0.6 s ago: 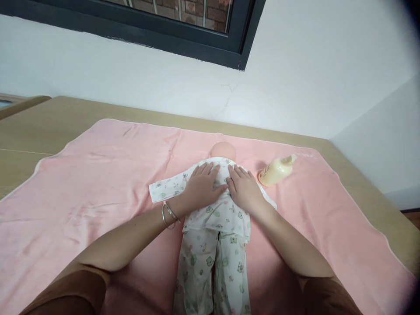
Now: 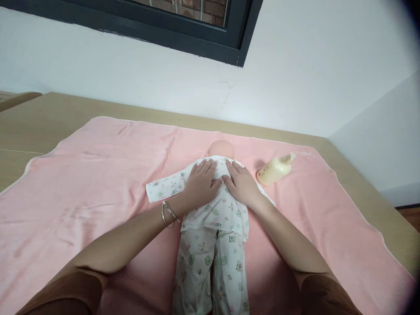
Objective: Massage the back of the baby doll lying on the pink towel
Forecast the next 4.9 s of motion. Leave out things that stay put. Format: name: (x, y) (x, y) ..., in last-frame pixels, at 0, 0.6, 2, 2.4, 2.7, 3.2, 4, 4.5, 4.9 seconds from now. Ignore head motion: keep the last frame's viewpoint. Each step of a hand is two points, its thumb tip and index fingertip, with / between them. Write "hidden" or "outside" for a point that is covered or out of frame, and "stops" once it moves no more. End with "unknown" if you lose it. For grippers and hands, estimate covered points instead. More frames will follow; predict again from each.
left hand: (219, 179)/(216, 163) (217, 177)/(215, 164) (217, 183)/(219, 176) (218, 179)/(215, 165) (218, 180)/(216, 166) (218, 182)/(220, 175) (216, 178)/(213, 157) (215, 176)/(212, 157) (216, 174)/(218, 166)
right hand: (224, 175)/(226, 162) (224, 178)/(229, 166) (223, 183)/(225, 169) (224, 179)/(224, 165) (222, 183)/(223, 169) (222, 188)/(222, 176) (219, 185)/(216, 169) (215, 189)/(210, 175) (215, 188)/(211, 173)

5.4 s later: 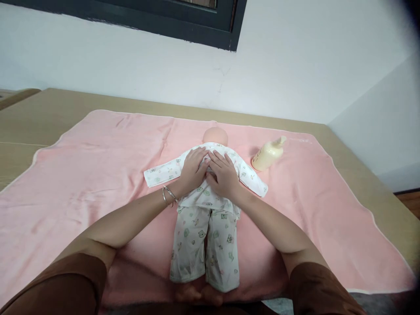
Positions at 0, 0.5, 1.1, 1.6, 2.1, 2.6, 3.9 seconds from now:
left hand: (208, 159)/(211, 152) (209, 159)/(213, 152) (206, 159)/(212, 153) (204, 160)/(211, 153) (203, 159)/(210, 153) (233, 142)/(241, 144) (224, 138)/(243, 142)
right hand: (209, 172)/(203, 161) (210, 171)/(205, 161) (211, 172)/(204, 161) (211, 171)/(205, 163) (208, 171)/(202, 161) (240, 161)/(227, 157) (283, 142)/(273, 136)

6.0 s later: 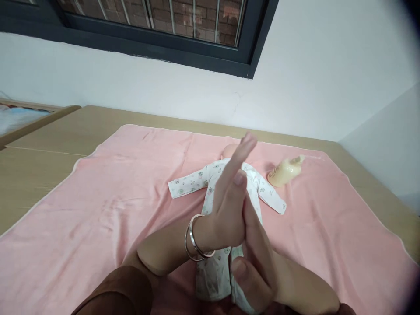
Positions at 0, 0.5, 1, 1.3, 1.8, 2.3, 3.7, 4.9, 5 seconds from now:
left hand: (240, 174)/(258, 136) (353, 308)/(336, 201) unknown

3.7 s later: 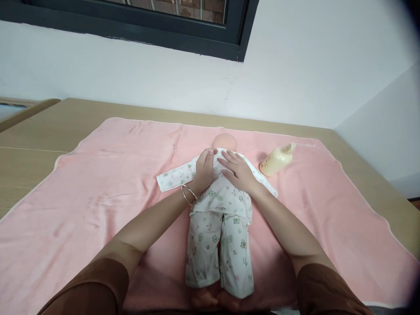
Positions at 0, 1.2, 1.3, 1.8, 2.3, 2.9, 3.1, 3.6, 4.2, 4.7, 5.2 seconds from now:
left hand: (211, 151)/(217, 153) (215, 161)/(220, 154) (217, 161)/(220, 153) (221, 163)/(223, 157) (221, 164)/(218, 166) (223, 169)/(222, 170) (224, 168)/(220, 165) (225, 171)/(219, 164) (224, 163)/(218, 158) (224, 164)/(220, 162) (223, 166)/(218, 162)
right hand: (221, 171)/(216, 161) (225, 164)/(233, 155) (226, 164)/(234, 155) (227, 164)/(231, 154) (229, 166)/(233, 162) (229, 170)/(229, 160) (229, 165)/(232, 157) (231, 166)/(235, 167) (230, 162)/(233, 156) (231, 163)/(230, 157) (230, 169)/(233, 160)

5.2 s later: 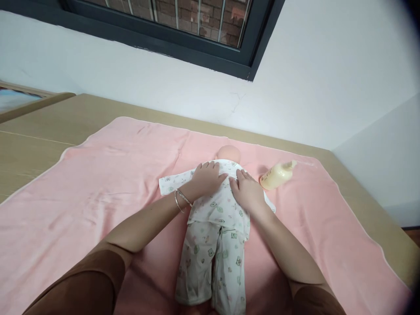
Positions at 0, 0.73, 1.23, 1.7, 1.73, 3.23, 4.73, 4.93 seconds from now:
right hand: (232, 179)/(235, 170) (236, 176)/(237, 177) (232, 188)/(231, 173) (234, 176)/(235, 166) (233, 176)/(235, 166) (231, 180)/(229, 169) stops

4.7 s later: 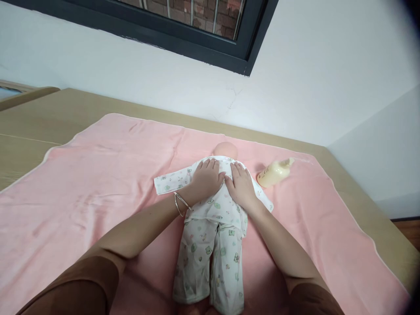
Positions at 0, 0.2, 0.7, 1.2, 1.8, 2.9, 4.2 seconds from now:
left hand: (222, 173)/(219, 162) (222, 173)/(219, 163) (222, 173)/(220, 167) (222, 182)/(223, 173) (223, 179)/(224, 173) (221, 169)/(224, 166) (224, 167)/(225, 166)
right hand: (227, 176)/(230, 164) (227, 176)/(230, 164) (227, 175)/(229, 163) (227, 184)/(225, 172) (226, 182)/(226, 170) (226, 175)/(227, 161) (222, 186)/(221, 168)

